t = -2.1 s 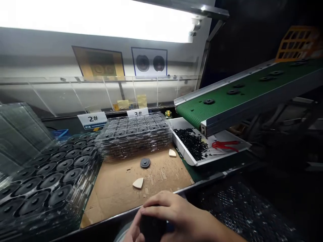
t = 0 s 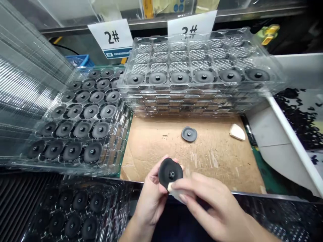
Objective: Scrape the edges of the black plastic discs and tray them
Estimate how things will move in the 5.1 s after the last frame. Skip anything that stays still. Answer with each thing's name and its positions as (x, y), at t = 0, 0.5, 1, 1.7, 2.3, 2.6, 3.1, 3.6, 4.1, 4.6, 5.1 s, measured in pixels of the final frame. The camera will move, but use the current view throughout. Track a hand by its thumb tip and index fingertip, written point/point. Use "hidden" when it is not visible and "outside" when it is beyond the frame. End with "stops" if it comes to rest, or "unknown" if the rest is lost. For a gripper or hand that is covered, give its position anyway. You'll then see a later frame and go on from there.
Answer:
black plastic disc: (171, 174) (201, 191) (202, 204) (177, 174) (187, 193) (182, 194) (186, 192) (183, 188) (182, 182) (187, 179) (190, 175)
white wedge-shaped scraper: (176, 192) (215, 188) (206, 174) (200, 165) (185, 182) (208, 205) (220, 174) (185, 177) (222, 181) (219, 186) (223, 183)
left hand: (172, 186)/(171, 156) (199, 215)/(193, 167) (197, 204)/(201, 174) (168, 183)/(173, 158) (176, 202)/(184, 170) (171, 205)/(182, 170) (172, 204)/(185, 169) (172, 199)/(181, 167) (174, 195)/(180, 163) (173, 184)/(184, 159) (178, 179)/(187, 158)
right hand: (178, 187)/(166, 183) (221, 191)/(207, 184) (217, 191)/(193, 192) (203, 167)/(198, 160) (204, 191)/(183, 192) (213, 206)/(202, 202) (218, 180)/(210, 167) (202, 188)/(183, 182) (221, 178)/(213, 168) (219, 183)/(209, 171) (221, 177)/(214, 167)

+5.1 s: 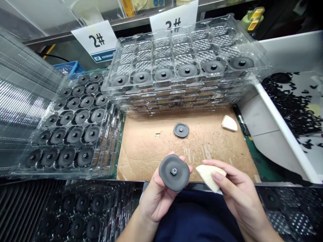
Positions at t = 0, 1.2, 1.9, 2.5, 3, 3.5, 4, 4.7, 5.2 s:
black plastic disc: (174, 173) (174, 189) (176, 186) (163, 178) (168, 176) (169, 166) (168, 183) hidden hidden
white wedge-shaped scraper: (210, 177) (168, 179) (203, 165) (182, 207) (213, 160) (202, 153) (193, 146) (183, 148) (175, 149)
left hand: (160, 177)/(172, 156) (165, 191)/(175, 162) (160, 197)/(176, 166) (158, 190)/(160, 158) (160, 192)/(164, 158) (166, 185)/(168, 161) (152, 196)/(169, 160) unknown
right hand: (208, 172)/(202, 162) (185, 179)/(168, 178) (204, 174)/(194, 160) (187, 199)/(173, 194) (212, 162)/(205, 148) (172, 186)/(156, 178) (196, 149)/(186, 143) (175, 185)/(158, 181) (178, 158)/(167, 156)

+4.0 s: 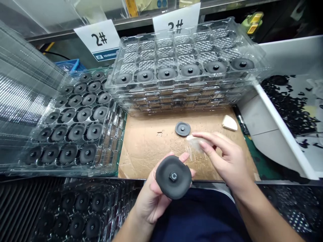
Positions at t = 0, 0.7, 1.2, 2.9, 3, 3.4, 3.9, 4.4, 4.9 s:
black plastic disc: (173, 177) hidden hidden hidden (172, 182) (166, 177) (172, 189) (163, 181) (157, 164)
white wedge-shaped scraper: (196, 143) (186, 144) (179, 145) (156, 191) (172, 151) (169, 158) (164, 167) (201, 178) (191, 168)
right hand: (199, 145)/(190, 140) (183, 177)/(164, 175) (183, 154)/(171, 152) (174, 188)/(155, 188) (186, 157)/(171, 155) (180, 172)/(174, 171) (186, 175)/(172, 166) (204, 176)/(195, 169) (192, 169)/(185, 166)

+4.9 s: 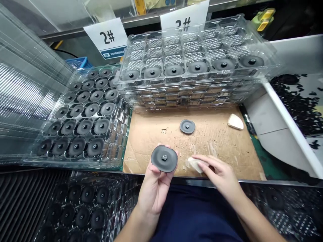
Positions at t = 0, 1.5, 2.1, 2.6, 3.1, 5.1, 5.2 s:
black plastic disc: (164, 159) (175, 192) (165, 172) (178, 170) (181, 167) (240, 48) (240, 48)
black plastic disc: hidden hidden hidden hidden hidden (314, 85) (225, 127)
white wedge-shaped scraper: (196, 164) hidden (173, 154) stops
left hand: (155, 164)/(158, 146) (165, 181)/(178, 163) (151, 172)/(154, 144) (184, 186)/(151, 148) (174, 161)/(173, 169) outside/(306, 61) (235, 134)/(214, 110)
right hand: (197, 166)/(190, 163) (179, 168)/(161, 168) (182, 152)/(175, 150) (198, 171)/(187, 158) (208, 171)/(201, 178) unknown

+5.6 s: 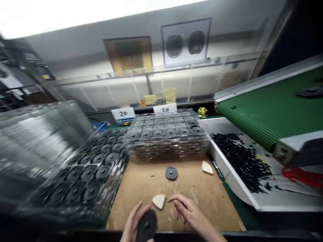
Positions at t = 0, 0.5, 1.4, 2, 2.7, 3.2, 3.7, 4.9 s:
black plastic disc: (171, 197) outside (134, 191) (141, 192) (144, 194) (147, 195) (151, 195) (153, 196)
white wedge-shaped scraper: (159, 201) (159, 201) (155, 212) (139, 198) (157, 192) (167, 188) hidden (169, 219)
right hand: (175, 199)/(168, 206) outside (154, 211)/(150, 208) (139, 192)/(133, 191) (148, 187)/(141, 195) (165, 185)/(161, 184) (167, 220)/(163, 222) (170, 212)/(165, 210)

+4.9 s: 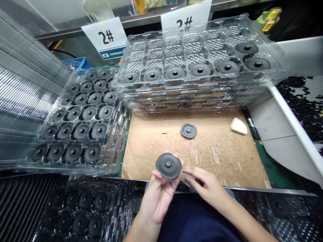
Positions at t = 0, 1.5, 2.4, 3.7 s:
black plastic disc: (169, 165) (180, 188) (176, 186) (175, 179)
white wedge-shaped scraper: (186, 179) (190, 150) (168, 174) (176, 187)
left hand: (157, 168)/(165, 150) (168, 203)/(179, 165) (164, 193)/(176, 163) (175, 186)/(174, 160)
right hand: (188, 176)/(181, 171) (196, 159)/(182, 152) (181, 183)/(165, 178) (185, 193)/(171, 193)

